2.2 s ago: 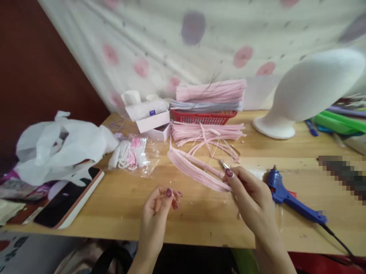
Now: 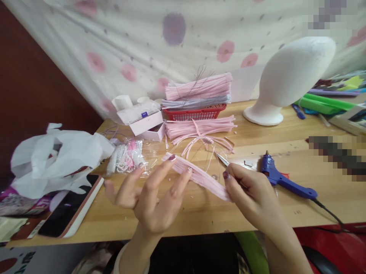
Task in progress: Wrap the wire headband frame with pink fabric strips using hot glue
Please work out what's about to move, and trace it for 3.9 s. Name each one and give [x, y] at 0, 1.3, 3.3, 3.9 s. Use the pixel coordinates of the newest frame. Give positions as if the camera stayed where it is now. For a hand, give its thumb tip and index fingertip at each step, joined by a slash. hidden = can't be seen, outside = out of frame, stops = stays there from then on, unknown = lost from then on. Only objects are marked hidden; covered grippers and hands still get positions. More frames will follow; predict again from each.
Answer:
pink-wrapped wire headband frame: [197, 175] [198, 181] [182, 183] [174, 175]
left hand: [182, 175]/[191, 174] [206, 192]/[208, 195] [185, 192]/[171, 183] [172, 188]/[171, 184]
right hand: [226, 176]/[239, 193] [229, 173]/[226, 194] unknown

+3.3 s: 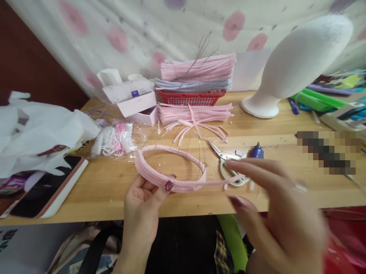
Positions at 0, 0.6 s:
pink-wrapped wire headband frame: [170, 167] [163, 160]
left hand: [172, 177]/[159, 168] [159, 172]/[159, 169]

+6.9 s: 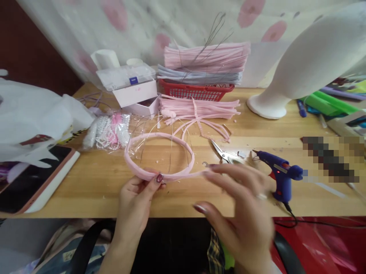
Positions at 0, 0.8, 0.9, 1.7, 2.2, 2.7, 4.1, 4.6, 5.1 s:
pink-wrapped wire headband frame: [160, 156] [157, 162] [157, 161] [162, 152] [168, 150] [168, 148] [169, 152] [175, 154] [178, 154]
blue hot glue gun: [282, 174] [282, 174] [282, 174] [282, 174] [282, 174] [282, 174] [286, 174] [261, 219] [254, 213]
left hand: [162, 176]/[155, 173] [154, 176]/[152, 173] [153, 175]/[152, 171] [150, 163]/[142, 157] [177, 173]/[174, 166] [179, 160]/[182, 160] [167, 167]/[164, 166] [170, 168]/[166, 167] [173, 169]/[171, 168]

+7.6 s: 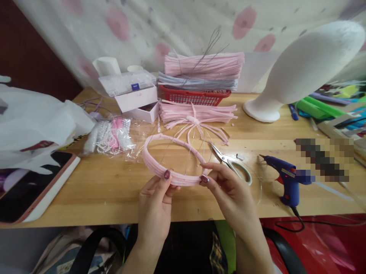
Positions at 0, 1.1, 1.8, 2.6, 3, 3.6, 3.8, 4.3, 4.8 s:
pink-wrapped wire headband frame: [174, 160] [186, 161] [185, 164] [183, 163] [186, 162] [190, 171] [189, 170] [187, 167] [188, 165]
left hand: [171, 171]/[169, 172] [187, 166]/[178, 167] [187, 173]/[179, 174] [173, 173]/[172, 172] [183, 172]/[177, 168] [217, 192]/[203, 180] [210, 191]/[198, 181] [199, 184]/[195, 174] [202, 185]/[197, 177]
right hand: [204, 176]/[202, 167] [212, 169]/[210, 177] [206, 175]/[210, 182] [204, 175]/[208, 181] [205, 174]/[210, 180] [223, 177]/[221, 181] [222, 179]/[221, 182] [218, 177]/[218, 180] [215, 176]/[218, 179]

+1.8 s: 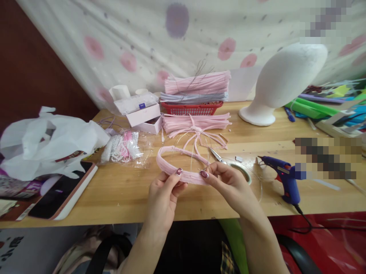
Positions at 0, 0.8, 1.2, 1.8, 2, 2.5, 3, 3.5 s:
left hand: [184, 169]/[179, 172] [175, 174]/[173, 171] [182, 170]/[177, 168] [203, 176]/[195, 172] [199, 177]/[193, 174] [192, 175]/[191, 170] [194, 175]/[192, 172] [171, 172]/[178, 177]
right hand: [202, 172]/[207, 179] [200, 173]/[206, 179] [201, 171]/[207, 179] [214, 172]/[216, 178] [214, 173]/[216, 179] [210, 172]/[214, 177] stops

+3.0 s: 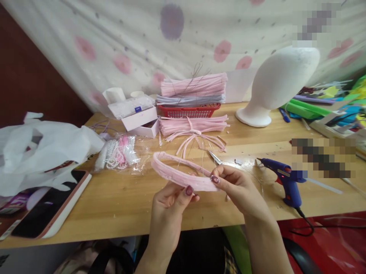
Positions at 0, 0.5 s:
left hand: [196, 185]/[193, 181] [171, 181]/[178, 186]

